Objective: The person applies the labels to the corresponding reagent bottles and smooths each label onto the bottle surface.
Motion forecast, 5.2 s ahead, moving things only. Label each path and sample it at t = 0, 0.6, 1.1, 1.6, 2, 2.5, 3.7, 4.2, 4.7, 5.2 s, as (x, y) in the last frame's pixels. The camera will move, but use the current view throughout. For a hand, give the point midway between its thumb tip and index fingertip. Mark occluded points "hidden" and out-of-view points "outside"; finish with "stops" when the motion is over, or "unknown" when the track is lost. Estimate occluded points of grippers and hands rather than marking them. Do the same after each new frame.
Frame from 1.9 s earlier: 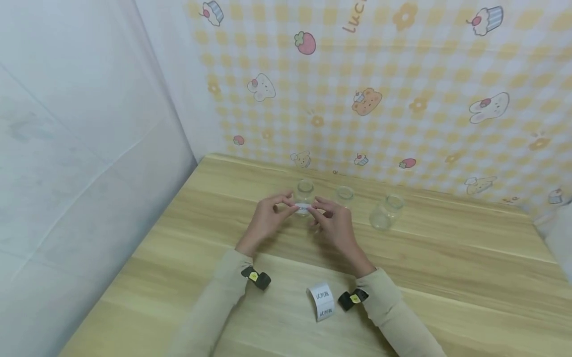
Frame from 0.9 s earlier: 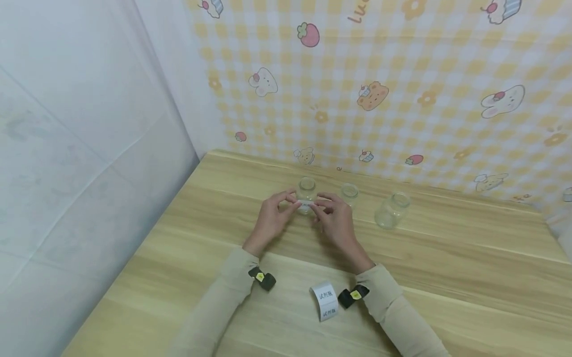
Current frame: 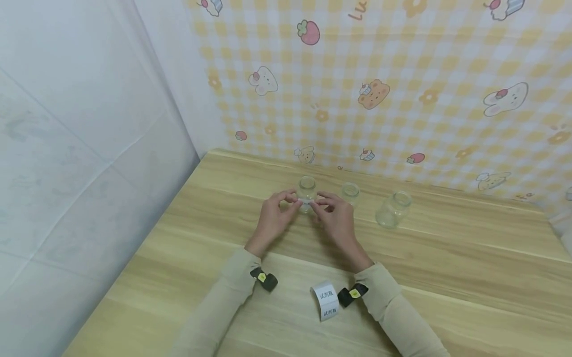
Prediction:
white label backing strip: (326, 300) (326, 300) (326, 300) (326, 300) (335, 309) (341, 266) (367, 252) (357, 255) (350, 305) (350, 305)
small white printed label: (326, 295) (326, 295) (326, 295) (326, 295) (332, 303) (340, 265) (360, 249) (350, 247) (347, 242) (361, 236)
small white printed label: (330, 312) (330, 312) (330, 312) (330, 312) (338, 320) (340, 280) hidden (355, 269) (348, 313) (348, 313)
left hand: (297, 204) (296, 203) (291, 202) (321, 271) (328, 287) (336, 255) (364, 264) (345, 239) (340, 238) (357, 245)
right hand: (309, 205) (310, 204) (314, 205) (333, 247) (336, 296) (348, 265) (365, 272) (364, 271) (360, 270) (368, 243)

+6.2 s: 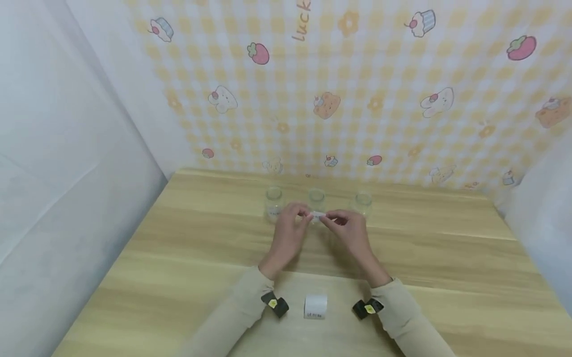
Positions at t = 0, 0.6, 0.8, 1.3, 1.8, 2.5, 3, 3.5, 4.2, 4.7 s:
left hand: (309, 217) (307, 217) (307, 217) (307, 214) (307, 214) (307, 216) (307, 217) (304, 219) (304, 221) (295, 224)

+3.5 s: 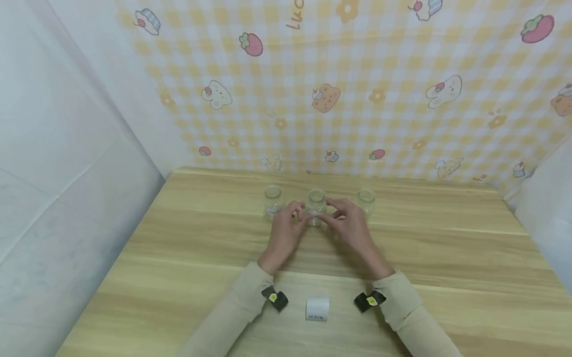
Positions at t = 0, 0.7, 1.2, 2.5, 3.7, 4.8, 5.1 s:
white label backing strip: (317, 308) (317, 308) (317, 308) (344, 264) (355, 266) (371, 257) (375, 253)
small white printed label: (316, 316) (316, 316) (316, 316) (343, 272) (353, 263) (355, 264) (354, 269)
left hand: (304, 219) (303, 221) (294, 224) (343, 262) (353, 276) (361, 286) (359, 281)
right hand: (319, 209) (318, 209) (325, 211) (350, 276) (351, 269) (369, 261) (362, 270)

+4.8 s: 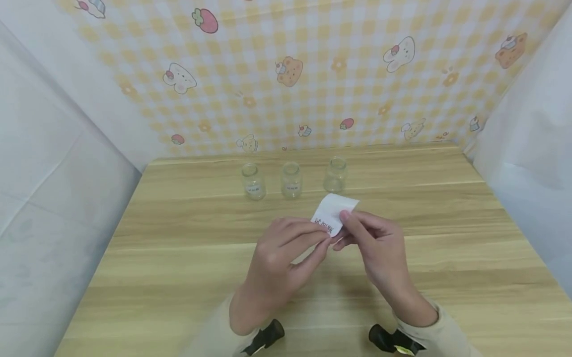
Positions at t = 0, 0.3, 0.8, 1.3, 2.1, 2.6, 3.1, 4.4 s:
white label backing strip: (333, 213) (336, 208) (343, 213) (344, 215) (319, 289) stops
small white printed label: (324, 225) (324, 229) (321, 229) (315, 230) (293, 214) (318, 214) (324, 227) (339, 188)
left hand: (327, 241) (325, 236) (322, 231) (309, 226) (280, 213) (324, 229) (318, 218) (330, 192)
right hand: (335, 219) (329, 227) (328, 231) (326, 231) (318, 258) (324, 225) (330, 229) (342, 190)

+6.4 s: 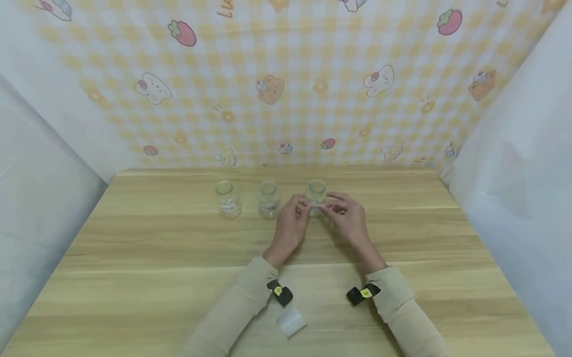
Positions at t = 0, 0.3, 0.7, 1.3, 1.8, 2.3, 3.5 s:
left hand: (308, 205) (308, 208) (307, 207) (305, 206) (308, 209) (304, 212) (300, 216)

